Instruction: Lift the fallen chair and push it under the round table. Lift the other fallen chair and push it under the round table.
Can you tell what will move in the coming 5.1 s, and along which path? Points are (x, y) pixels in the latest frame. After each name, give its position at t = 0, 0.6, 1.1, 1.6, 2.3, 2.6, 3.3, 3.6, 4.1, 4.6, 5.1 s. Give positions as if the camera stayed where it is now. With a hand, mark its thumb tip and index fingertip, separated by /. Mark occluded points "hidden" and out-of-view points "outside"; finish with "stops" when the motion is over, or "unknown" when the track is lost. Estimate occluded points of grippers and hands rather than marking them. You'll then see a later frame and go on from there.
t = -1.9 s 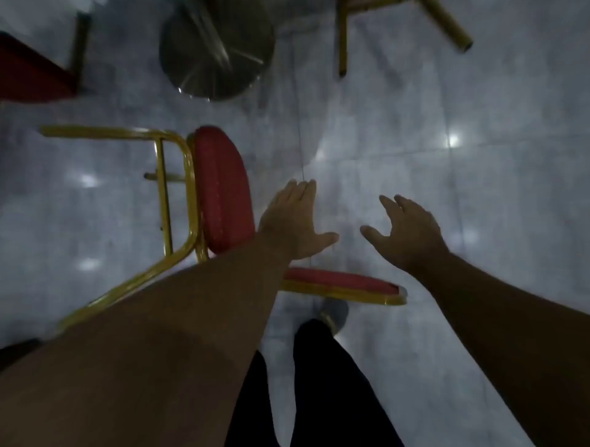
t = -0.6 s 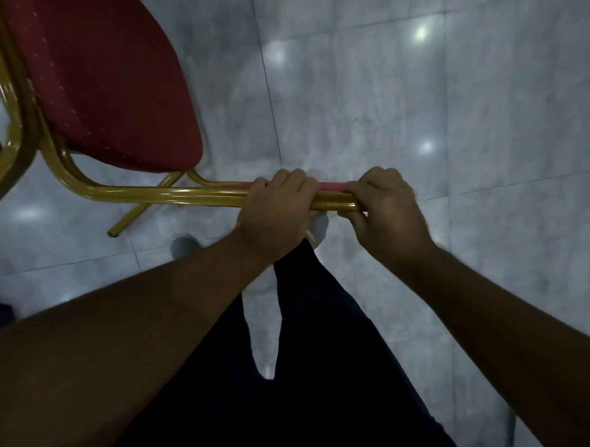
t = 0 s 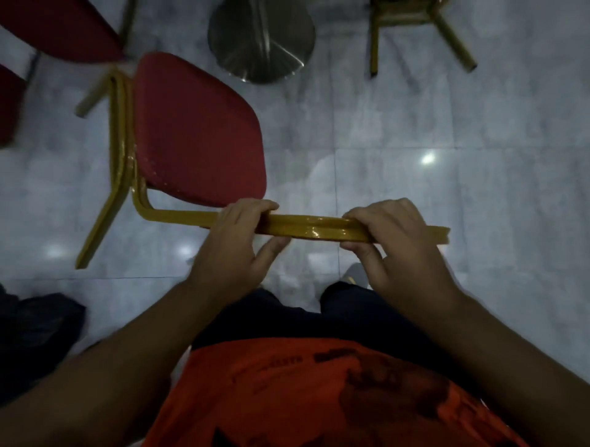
red padded chair with gold frame: (194, 157) (16, 192) outside (7, 160) (96, 32) outside outside outside outside (234, 87) (234, 87)
left hand: (285, 234)/(278, 210) (76, 292)/(82, 270) (78, 321)/(56, 301) (61, 244)/(47, 237) (155, 119)/(148, 103) (126, 49)/(117, 69) outside/(126, 16) outside/(123, 14) outside outside outside
right hand: (344, 233)/(346, 222) (112, 304)/(109, 255) (124, 312)/(120, 271) (82, 227)/(123, 200) (185, 116)/(215, 106) (172, 66)/(203, 73) outside/(224, 21) outside/(224, 18) outside/(297, 11) outside outside

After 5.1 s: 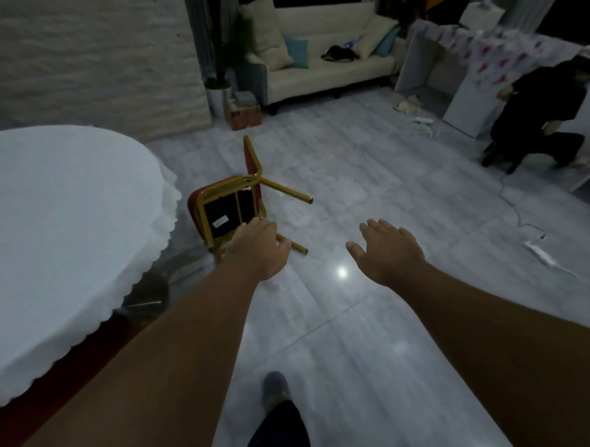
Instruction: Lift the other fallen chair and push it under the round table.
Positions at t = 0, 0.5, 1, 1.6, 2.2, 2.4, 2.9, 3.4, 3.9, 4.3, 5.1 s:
red padded chair with gold frame: (232, 207) (232, 207) (232, 207) (232, 207) (232, 207) (232, 207) (235, 206) (243, 222) (242, 211) (249, 196) (270, 199)
left hand: (286, 237)/(272, 228) (337, 155)/(323, 159) (347, 120)/(334, 120) (317, 88)/(306, 90) (274, 83)/(265, 94) (263, 93)/(255, 102) (250, 122)/(245, 132) (250, 140)/(248, 145) (250, 126)/(248, 130) (265, 103)/(260, 109) (308, 82)/(305, 90)
right hand: (350, 240)/(364, 220) (377, 166)/(386, 161) (372, 117)/(374, 115) (334, 83)/(334, 81) (281, 75)/(276, 75) (267, 83)/(261, 84) (250, 119)/(242, 121) (250, 138)/(246, 140) (249, 121)/(245, 124) (255, 89)/(250, 93) (305, 79)/(299, 81)

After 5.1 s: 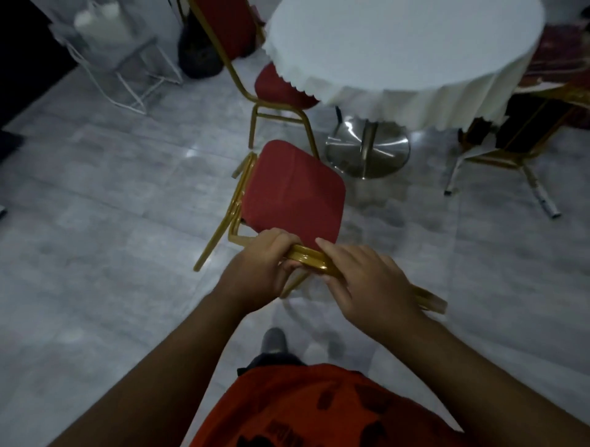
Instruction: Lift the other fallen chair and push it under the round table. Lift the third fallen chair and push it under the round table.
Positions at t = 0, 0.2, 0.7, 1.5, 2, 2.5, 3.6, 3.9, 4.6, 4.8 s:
red padded chair with gold frame: (290, 207) (275, 209) (246, 205) (318, 187) (348, 164) (346, 155) (340, 148) (341, 141) (327, 172) (327, 172)
left hand: (301, 257)/(298, 246) (245, 246)/(243, 236) (219, 248)/(199, 234) (277, 194)/(262, 187) (331, 135)/(314, 136) (321, 116)/(309, 122) (315, 105)/(304, 110) (329, 104)/(327, 108) outside/(588, 131) outside
right hand: (327, 278)/(322, 242) (316, 281)/(310, 254) (232, 262)/(249, 254) (289, 197)/(307, 197) (344, 139)/(356, 147) (349, 121)/(358, 133) (341, 110)/(350, 120) (349, 110)/(364, 128) outside outside

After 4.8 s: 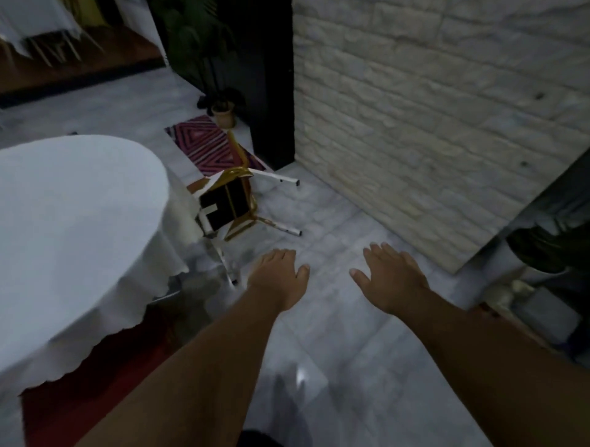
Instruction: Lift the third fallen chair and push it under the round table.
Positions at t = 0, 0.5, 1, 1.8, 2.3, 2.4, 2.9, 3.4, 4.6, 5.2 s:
red chair with white-wrapped gold legs: (226, 201) (226, 201) (226, 201) (226, 201) (226, 201) (226, 201) (228, 199) (240, 206) (239, 187) (262, 187)
left hand: (305, 261)/(290, 247) (325, 179)/(312, 177) (330, 127)/(317, 130) (278, 87)/(267, 92) (242, 92)/(235, 98) (238, 98)/(232, 104) (233, 129)/(232, 135) (234, 139)/(230, 142) (255, 101)/(250, 104) (288, 85)/(283, 88)
right hand: (352, 265)/(366, 242) (362, 177)/(370, 168) (354, 120)/(356, 114) (294, 81)/(290, 78) (252, 84)/(245, 85) (246, 89)/(239, 90) (232, 122)/(227, 126) (232, 134)/(230, 135) (248, 79)/(244, 86) (288, 73)/(281, 81)

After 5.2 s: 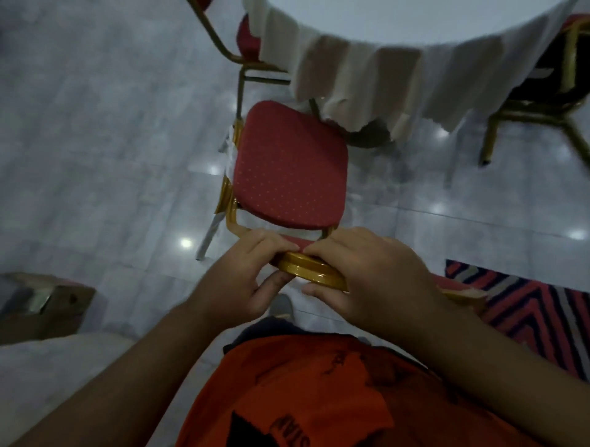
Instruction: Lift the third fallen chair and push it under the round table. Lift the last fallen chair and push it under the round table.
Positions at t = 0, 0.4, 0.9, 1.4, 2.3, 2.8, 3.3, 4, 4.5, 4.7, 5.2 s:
red chair with white-wrapped gold legs: (288, 184) (254, 183) (253, 180) (335, 173) (360, 134) (345, 109) (349, 103) (372, 89) (418, 72) (418, 72) hidden
left hand: (291, 268)/(297, 247) (261, 299)/(246, 261) (257, 254)/(241, 239) (336, 243)/(320, 228) (365, 146)/(341, 148) (348, 114)/(324, 120) (344, 99)/(322, 110) (396, 68)/(368, 97) outside/(585, 105) outside outside
right hand: (304, 289)/(308, 253) (300, 298)/(291, 259) (304, 250)/(313, 239) (384, 245)/(388, 230) (399, 142)/(402, 159) (375, 115)/(387, 133) (377, 107)/(388, 122) (423, 97)/(419, 118) outside outside outside

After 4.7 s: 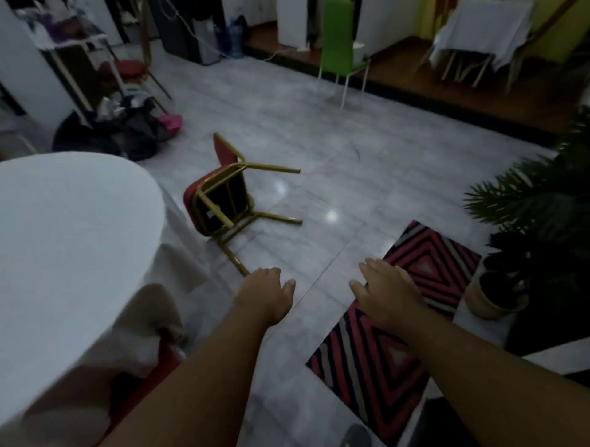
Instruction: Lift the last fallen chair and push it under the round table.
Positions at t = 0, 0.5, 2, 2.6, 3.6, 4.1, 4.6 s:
red padded chair with gold frame: (221, 198) (221, 198) (221, 198) (221, 198) (221, 198) (230, 197) (228, 175)
left hand: (291, 279)/(276, 271) (319, 182)/(306, 183) (308, 75)/(298, 78) (269, 76)/(260, 83) (224, 119)/(218, 127) (225, 140)/(222, 143) (222, 109)/(221, 112)
right hand: (353, 277)/(361, 258) (365, 182)/(370, 172) (321, 67)/(321, 66) (272, 67)/(266, 67) (220, 114)/(211, 118) (222, 136)/(218, 137) (219, 104)/(214, 106)

